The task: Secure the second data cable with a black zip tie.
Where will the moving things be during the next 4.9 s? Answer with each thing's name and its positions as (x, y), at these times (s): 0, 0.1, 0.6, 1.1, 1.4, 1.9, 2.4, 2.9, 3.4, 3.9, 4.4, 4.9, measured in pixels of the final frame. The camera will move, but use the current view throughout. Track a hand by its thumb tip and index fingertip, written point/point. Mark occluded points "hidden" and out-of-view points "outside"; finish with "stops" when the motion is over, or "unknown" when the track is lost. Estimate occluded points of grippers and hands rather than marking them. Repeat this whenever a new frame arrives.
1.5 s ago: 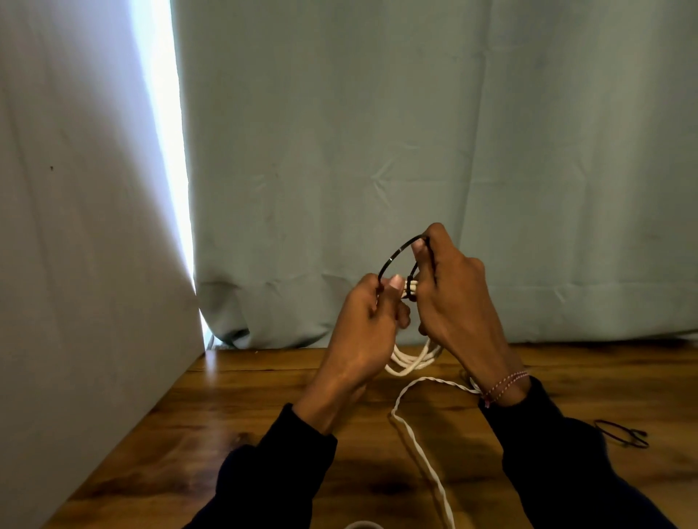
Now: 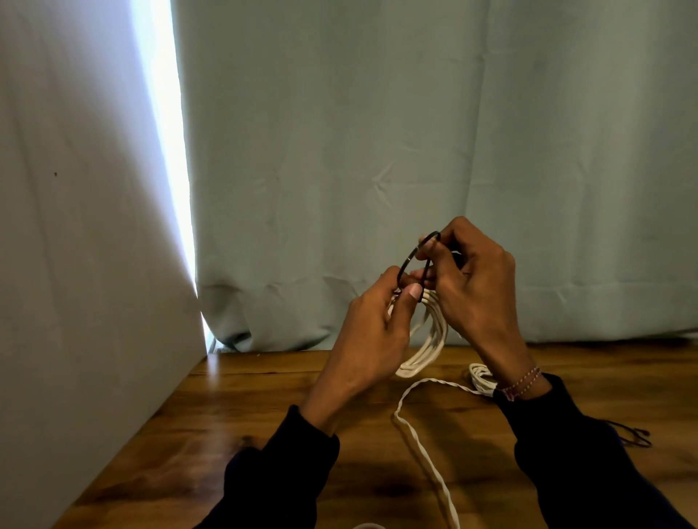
coiled white data cable: (419, 332) (425, 335) (425, 335) (394, 308) (367, 300) (366, 299) (365, 300) (383, 310) (383, 307) (390, 309) (390, 311) (367, 294)
black zip tie: (422, 256) (426, 257) (424, 255) (411, 272) (387, 293) (379, 300) (371, 295) (389, 302) (394, 279) (401, 261) (405, 257) (376, 275)
left hand: (421, 283)/(428, 288) (425, 285)/(432, 295) (428, 289)/(435, 297) (389, 265)/(392, 271) (354, 253)/(363, 263) (364, 257)/(363, 261) (363, 258)/(366, 263) (391, 271)/(392, 271) (385, 270)/(386, 267) (394, 276)/(396, 266) (393, 276)/(396, 272) (356, 264)/(366, 264)
right hand: (432, 234)/(432, 249) (431, 237)/(433, 251) (423, 238)/(432, 254) (404, 247)/(404, 255) (381, 286)/(382, 281) (374, 293)/(368, 284) (372, 290)/(376, 252) (382, 278)/(394, 261) (394, 263)/(388, 244) (396, 252)/(433, 209) (409, 247)/(429, 213) (372, 278)/(366, 266)

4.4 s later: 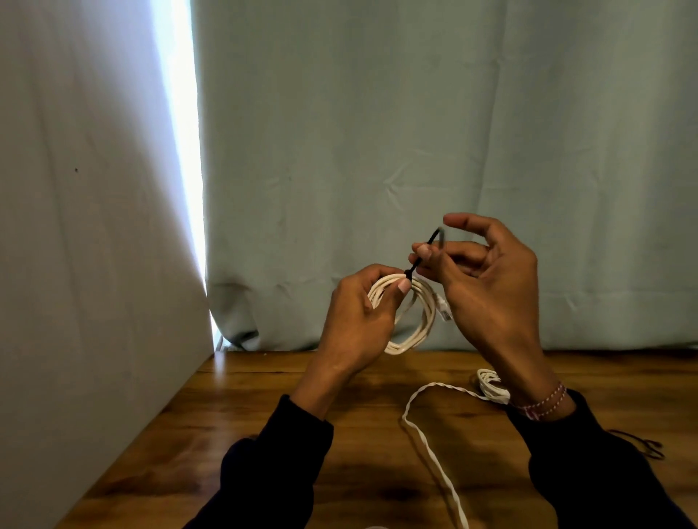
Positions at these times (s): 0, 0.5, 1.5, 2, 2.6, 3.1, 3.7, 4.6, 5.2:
coiled white data cable: (404, 313) (381, 296) (405, 312) (404, 311) (400, 313) (395, 307) (380, 305) (384, 308) (394, 311)
black zip tie: (421, 260) (392, 277) (401, 286) (412, 279) (414, 263) (405, 264) (390, 270) (395, 275) (407, 274)
left hand: (407, 279)/(409, 275) (370, 266)/(380, 266) (402, 277)/(407, 272) (409, 278)/(408, 266) (407, 277)/(412, 269) (399, 276)/(400, 262) (379, 271)/(385, 268) (394, 278)/(393, 271) (402, 281)/(404, 267)
right hand: (425, 250)/(445, 217) (388, 280)/(381, 268) (395, 293)/(401, 262) (403, 294)/(416, 267) (396, 297)/(414, 268) (398, 290)/(400, 242) (402, 292)/(395, 284) (388, 294)/(408, 264) (395, 283)/(397, 250)

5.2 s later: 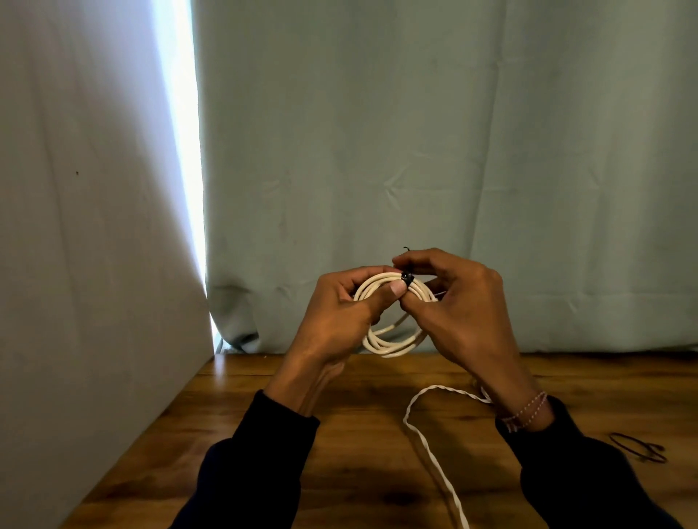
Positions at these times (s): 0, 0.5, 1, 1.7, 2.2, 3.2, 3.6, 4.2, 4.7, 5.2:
coiled white data cable: (394, 314) (384, 311) (373, 305) (373, 304) (374, 304) (375, 301) (369, 299) (371, 305) (372, 306) (371, 297)
black zip tie: (407, 277) (400, 271) (388, 266) (390, 268) (394, 273) (402, 286) (394, 279) (392, 280) (393, 277) (389, 260)
left hand: (402, 283)/(404, 270) (391, 282)/(395, 273) (381, 273)/(386, 266) (383, 274)/(386, 261) (387, 278)/(391, 264) (387, 286)/(399, 272) (386, 283)/(390, 263) (383, 284)/(391, 263) (385, 283)/(389, 265) (385, 267)/(381, 253)
right hand: (395, 286)/(397, 252) (410, 256)/(423, 240) (409, 271)/(407, 253) (409, 276)/(403, 262) (415, 278)/(408, 266) (409, 286)/(409, 286) (409, 283)/(404, 272) (409, 275)/(401, 271) (405, 270)/(400, 264) (395, 267)/(389, 264)

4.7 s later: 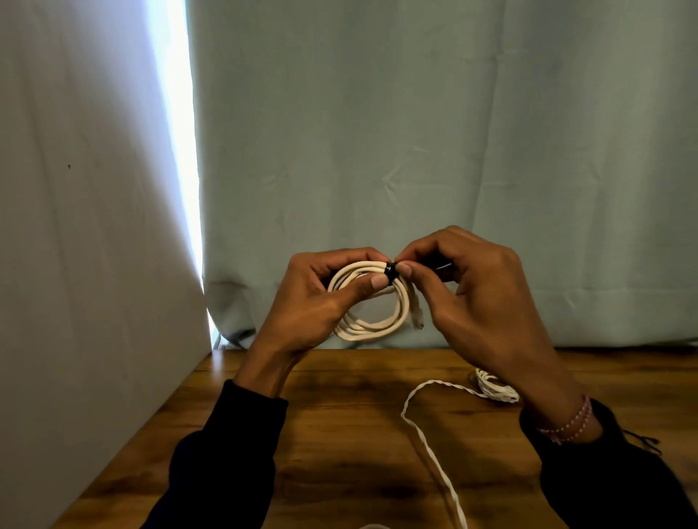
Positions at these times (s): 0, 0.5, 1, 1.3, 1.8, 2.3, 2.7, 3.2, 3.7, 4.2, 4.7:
coiled white data cable: (370, 301) (369, 292) (374, 284) (390, 286) (389, 298) (394, 292) (400, 308) (385, 288) (388, 277) (380, 287) (385, 293)
black zip tie: (390, 272) (387, 255) (389, 247) (401, 248) (394, 267) (390, 256) (401, 270) (375, 251) (379, 242) (373, 251) (384, 256)
left hand: (382, 278)/(387, 260) (383, 262)/(379, 248) (382, 254)/(376, 237) (388, 258)/(390, 241) (381, 266)/(394, 258) (375, 257)/(394, 250) (383, 271)/(402, 264) (359, 260)/(374, 247) (371, 259)/(385, 253) (362, 255)/(378, 259) (370, 256)/(383, 264)
right hand: (403, 264)/(398, 259) (393, 261)/(387, 258) (406, 241)/(391, 269) (405, 252)/(398, 264) (395, 276)/(394, 287) (391, 264)/(419, 272) (402, 286)/(407, 260) (400, 298)/(390, 281) (405, 283)/(404, 269) (396, 289)/(382, 307) (403, 292)/(403, 316)

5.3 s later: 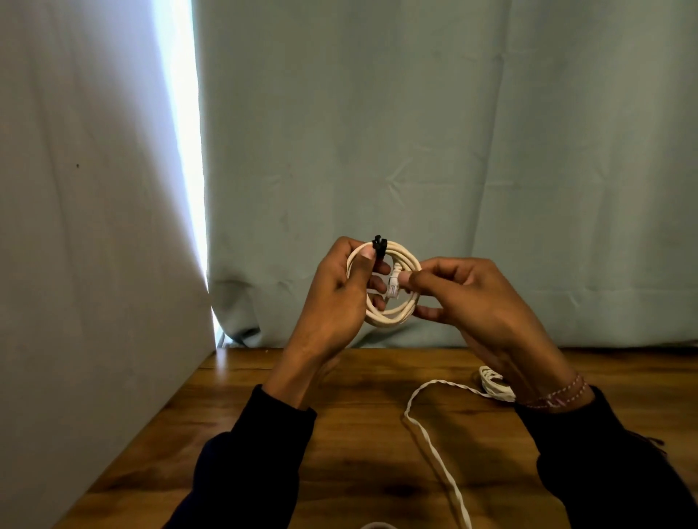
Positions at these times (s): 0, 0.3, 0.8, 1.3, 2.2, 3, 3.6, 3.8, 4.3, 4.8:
coiled white data cable: (384, 284) (383, 286) (397, 285) (383, 293) (384, 283) (394, 293) (398, 305) (402, 306) (388, 305) (367, 298)
black zip tie: (380, 247) (381, 249) (397, 248) (382, 256) (384, 299) (389, 326) (393, 341) (400, 342) (377, 340) (361, 333)
left hand: (367, 247)/(382, 252) (367, 249)/(384, 254) (394, 282)/(394, 256) (379, 309)/(372, 279) (355, 271)/(362, 284) (376, 286)/(375, 261) (387, 281)/(398, 286) (381, 275)/(404, 282) (381, 282)/(393, 282) (378, 267)/(374, 274)
right hand: (402, 276)/(395, 279) (398, 284)/(409, 264) (408, 282)/(406, 259) (400, 309)/(395, 284) (408, 290)/(396, 261) (416, 282)/(413, 262) (406, 290)/(409, 277) (406, 292)/(407, 281) (405, 305)/(393, 282) (405, 306)/(384, 272)

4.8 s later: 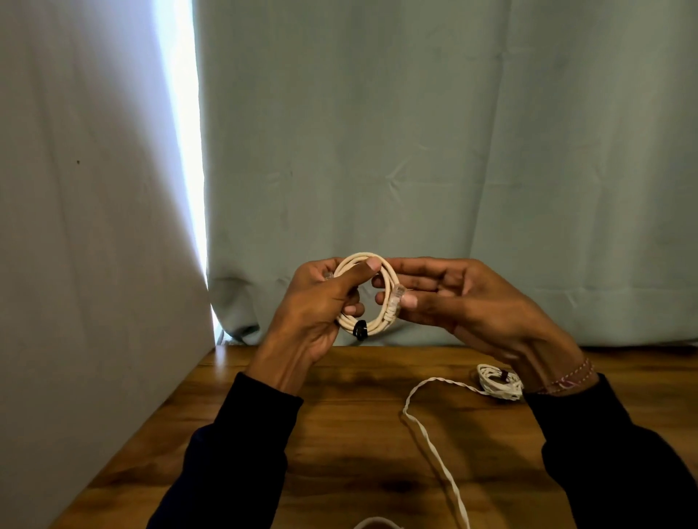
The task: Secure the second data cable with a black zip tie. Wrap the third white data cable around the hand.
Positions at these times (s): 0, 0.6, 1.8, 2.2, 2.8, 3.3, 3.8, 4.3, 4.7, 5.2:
coiled white data cable: (366, 294) (380, 298) (386, 297) (399, 288) (490, 317) (552, 343) (558, 376) (560, 387) (562, 400) (562, 400)
black zip tie: (360, 329) (374, 332) (379, 330) (399, 305) (487, 287) (541, 317) (552, 361) (554, 367) (556, 374) (559, 387)
long twisted white cable: (433, 378) (433, 378) (433, 378) (433, 378) (433, 378) (433, 378) (433, 378) (468, 383) (465, 356) (423, 246)
left hand: (377, 264)/(373, 271) (390, 266)/(381, 275) (376, 255)/(384, 276) (354, 243)/(376, 281) (453, 312)/(451, 313) (521, 345)/(526, 355) (514, 372)/(510, 367) (467, 372)/(464, 365) (470, 360)/(461, 340) (390, 264)/(384, 295)
right hand: (404, 303)/(383, 269) (395, 290)/(387, 276) (392, 286)/(392, 275) (408, 290)/(407, 272) (504, 314)/(504, 307) (566, 336)/(571, 327) (569, 373)/(579, 384) (515, 372)/(526, 376) (479, 358)/(479, 358) (468, 227)/(464, 221)

